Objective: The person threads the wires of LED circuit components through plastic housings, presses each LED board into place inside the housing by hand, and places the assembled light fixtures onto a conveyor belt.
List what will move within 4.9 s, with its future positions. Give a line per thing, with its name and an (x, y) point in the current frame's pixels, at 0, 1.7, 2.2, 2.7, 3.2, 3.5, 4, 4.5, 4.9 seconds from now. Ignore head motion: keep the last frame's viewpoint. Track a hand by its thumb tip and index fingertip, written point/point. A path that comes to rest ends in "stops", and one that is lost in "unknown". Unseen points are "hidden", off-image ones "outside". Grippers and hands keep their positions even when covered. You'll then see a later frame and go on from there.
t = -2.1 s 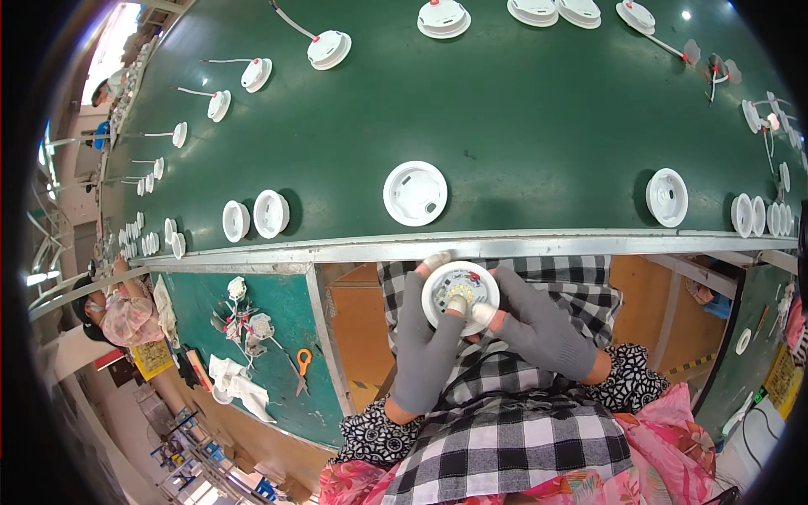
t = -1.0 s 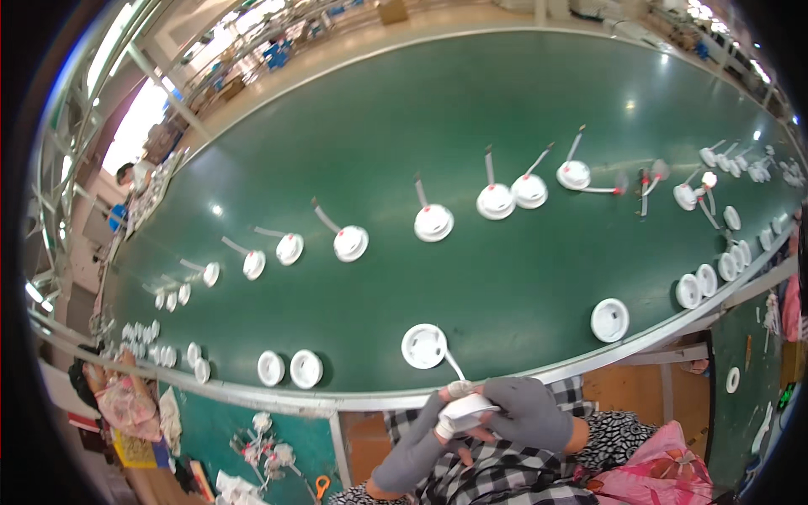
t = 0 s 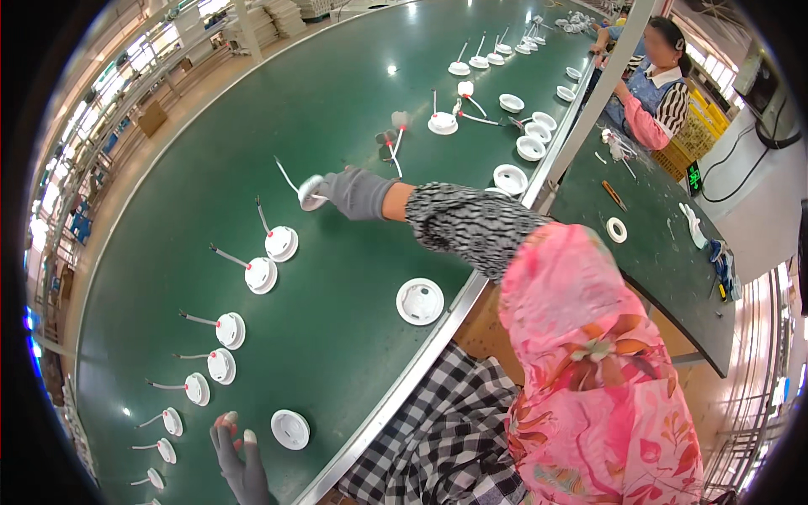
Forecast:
white round LED fixture with cable: (312, 193) (275, 317) stops
white round plastic housing: (290, 429) (290, 429) (290, 429) (290, 429) (290, 429) (312, 449) (315, 439) (313, 429) (308, 466)
LED circuit board with white cable: hidden (374, 462) (382, 466) (381, 451) (371, 367) (334, 389) (345, 382) (376, 378) (409, 415)
left hand: (255, 440)/(234, 418) (371, 489)/(355, 475) (394, 481)/(405, 474) (397, 489)/(414, 491) (284, 423)/(281, 416) (314, 429)/(310, 411) (362, 439)/(305, 425) (359, 424)/(301, 412) (362, 454)/(301, 455)
right hand: (335, 211)/(337, 206) (387, 454)/(393, 465) (394, 452)/(395, 464) (390, 445)/(400, 450) (386, 342)/(389, 356) (349, 362)/(346, 374) (361, 358)/(365, 373) (390, 357)/(393, 371) (417, 403)/(420, 405)

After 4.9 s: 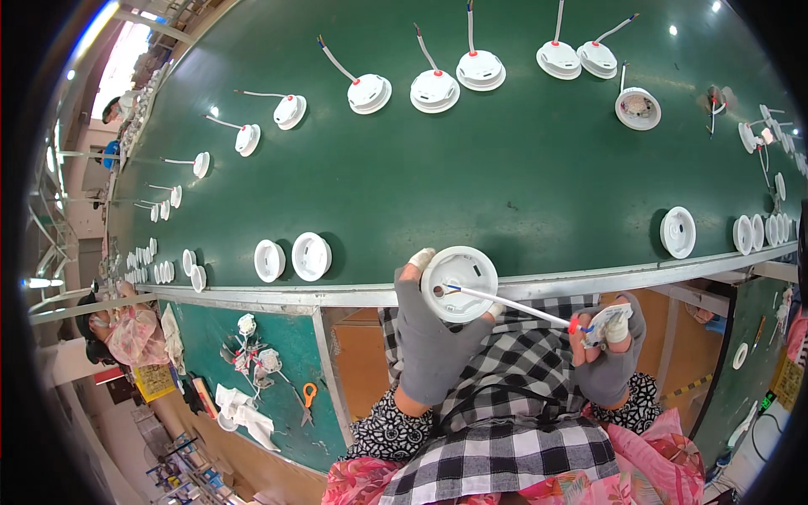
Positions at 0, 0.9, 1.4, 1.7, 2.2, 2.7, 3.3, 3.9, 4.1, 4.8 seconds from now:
white round plastic housing: (460, 284) (485, 303) (477, 308) (489, 325) (493, 334) (492, 344) (502, 351) (503, 421) stops
LED circuit board with white cable: (609, 324) (520, 314) (471, 314) (481, 334) (482, 343) (484, 360) (506, 359) hidden hidden hidden
left hand: (493, 308)/(428, 253) (499, 321)/(448, 277) (504, 337)/(442, 280) (495, 355)/(449, 288) (450, 351)/(458, 318) (448, 357)/(459, 343) (463, 377)/(468, 367) (485, 436)/(492, 431) stops
right hand: (616, 318)/(600, 318) (516, 327)/(506, 309) (469, 366)/(507, 258) (464, 376)/(479, 276) (478, 378)/(489, 286) (479, 388)/(489, 299) (508, 415)/(513, 305) (501, 451)/(490, 414) stops

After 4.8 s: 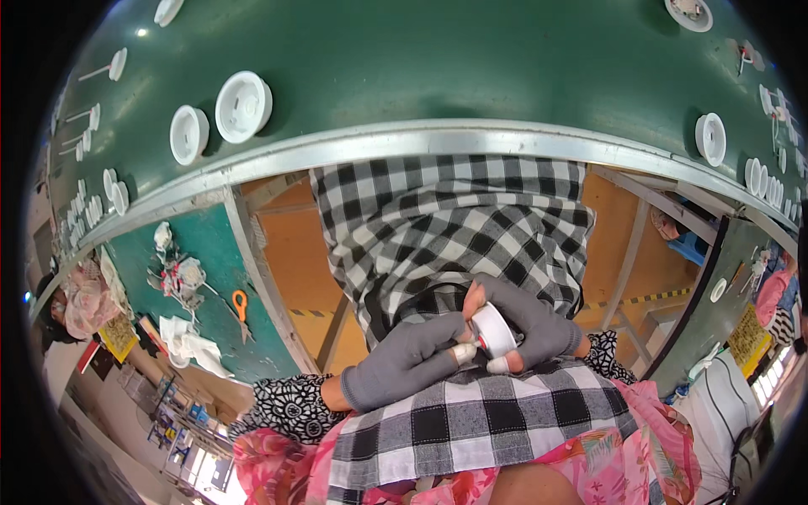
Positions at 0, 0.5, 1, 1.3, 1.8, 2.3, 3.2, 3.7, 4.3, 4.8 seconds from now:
white round plastic housing: (492, 331) (493, 276) (469, 287) (471, 293) (488, 287) (475, 288) (470, 288) (470, 276) (459, 248) (459, 247)
LED circuit board with white cable: hidden (485, 275) (457, 286) (462, 295) (471, 292) (458, 291) (459, 294) (457, 283) (446, 251) (448, 248)
left hand: (466, 353)/(469, 340) (478, 301)/(471, 233) (477, 340)/(455, 234) (477, 350)/(462, 248) (486, 348)/(470, 247) (473, 335)/(466, 242) (467, 324)/(469, 250) (458, 291)/(456, 240) (442, 259)/(443, 215) (437, 249)/(445, 216)
right hand: (493, 364)/(468, 314) (448, 318)/(466, 212) (495, 304)/(465, 291) (506, 322)/(482, 312) (512, 323)/(500, 311) (502, 312)/(478, 299) (470, 279)/(453, 263) (471, 271)/(460, 258) (468, 247)/(450, 242) (483, 255)/(467, 242)

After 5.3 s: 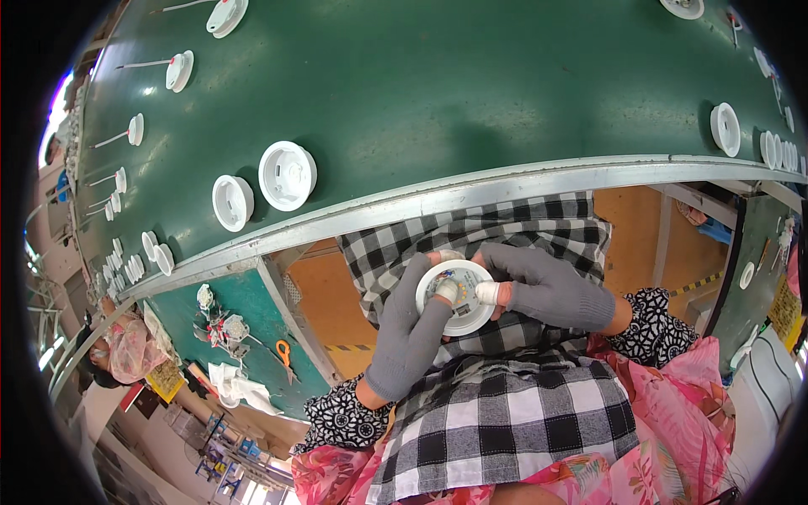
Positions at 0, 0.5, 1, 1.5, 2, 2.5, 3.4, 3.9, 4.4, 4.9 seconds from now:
white round plastic housing: (456, 298) (464, 307) (476, 302) outside outside stops
LED circuit board with white cable: (457, 292) (463, 304) (475, 302) hidden hidden hidden hidden hidden hidden hidden
LED circuit board with white cable: (205, 297) (205, 297) (205, 297) (205, 297) (205, 297) (205, 297) (253, 305) (472, 225) (550, 191) (592, 177)
left hand: (444, 294)/(452, 262) (456, 311)/(460, 266) (461, 292)/(463, 258) (390, 274)/(383, 226) (270, 306)/(263, 282) (201, 327)/(195, 320) (244, 316)/(231, 282) (429, 290)/(441, 267) (409, 280)/(411, 298) (371, 277)/(375, 260)
right hand: (489, 293)/(472, 282) (479, 296)/(483, 287) (485, 290)/(473, 262) (630, 27)/outside (613, 29)/outside (502, 170)/(495, 159) (301, 296)/(299, 268) (467, 214)/(442, 224) (551, 174)/(531, 172) (601, 162)/(575, 169)

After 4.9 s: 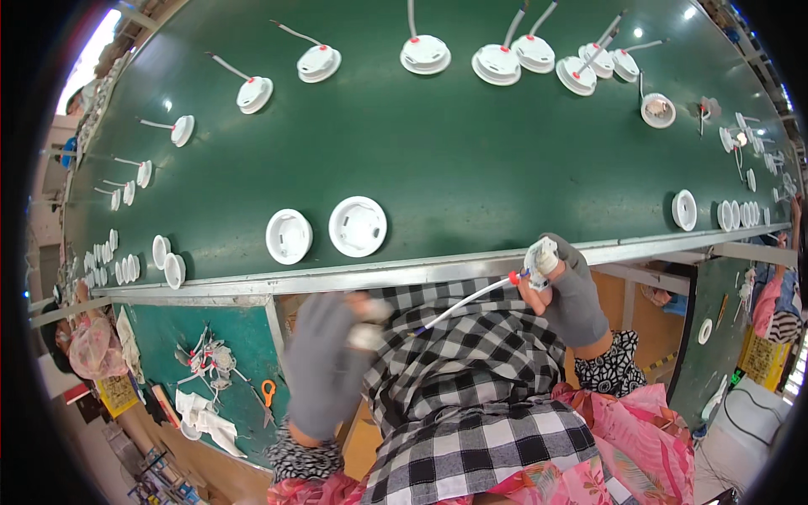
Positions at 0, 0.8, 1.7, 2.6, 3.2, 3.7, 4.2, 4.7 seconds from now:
white round plastic housing: (357, 226) (358, 238) (396, 274) (438, 311) (423, 313) (441, 316) (442, 333) (441, 341)
LED circuit board with white cable: (540, 263) (569, 224) (569, 266) (473, 313) (427, 320) (445, 321) (449, 330) (451, 348)
left hand: (380, 325)/(382, 313) (346, 220)/(365, 198) (419, 302)/(364, 241) (461, 340)/(414, 269) (461, 348)/(410, 273) (431, 349)/(417, 299) (413, 340)/(415, 321) (414, 345)/(429, 328)
right hand: (545, 251)/(528, 258) (583, 214)/(567, 222) (579, 255)/(564, 235) (481, 321)/(465, 299) (449, 368)/(464, 250) (441, 357)/(448, 258) (454, 371)/(444, 278) (445, 380)/(451, 296)

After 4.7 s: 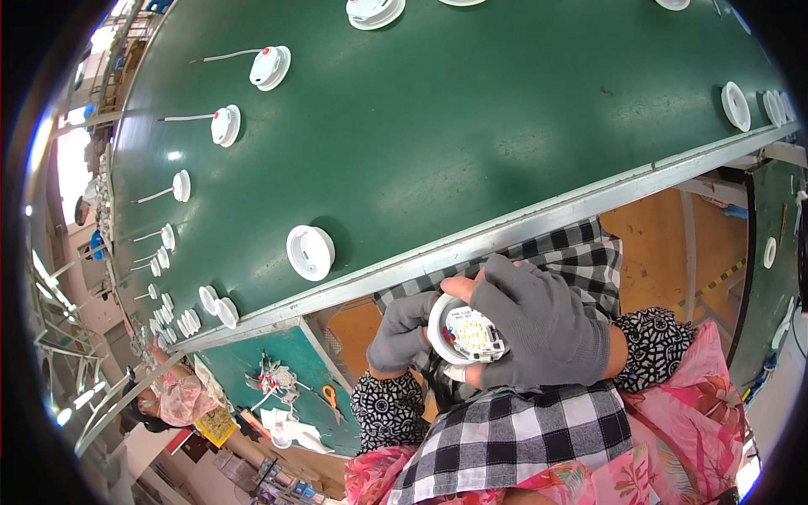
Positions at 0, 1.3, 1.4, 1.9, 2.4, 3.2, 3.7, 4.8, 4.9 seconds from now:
white round plastic housing: (463, 328) (519, 396) (513, 392) (488, 357) (489, 381) (493, 376) (495, 387) (498, 379) (495, 378)
LED circuit board with white cable: (473, 335) hidden hidden (490, 357) (488, 382) (490, 377) (499, 393) (496, 378) (494, 377)
left hand: (437, 335)/(453, 311) (495, 410)/(502, 407) (489, 410)/(497, 400) (510, 381)/(476, 322) (502, 420)/(491, 343) (506, 405)/(492, 341) (508, 417)/(506, 349) (497, 390)/(483, 342) (496, 389)/(488, 343)
right hand: (466, 375)/(455, 284) (519, 425)/(500, 383) (512, 423)/(495, 377) (459, 395)/(471, 306) (525, 389)/(501, 387) (525, 385)/(502, 379) (527, 415)/(479, 377) (499, 377)/(500, 369) (499, 375)/(501, 366)

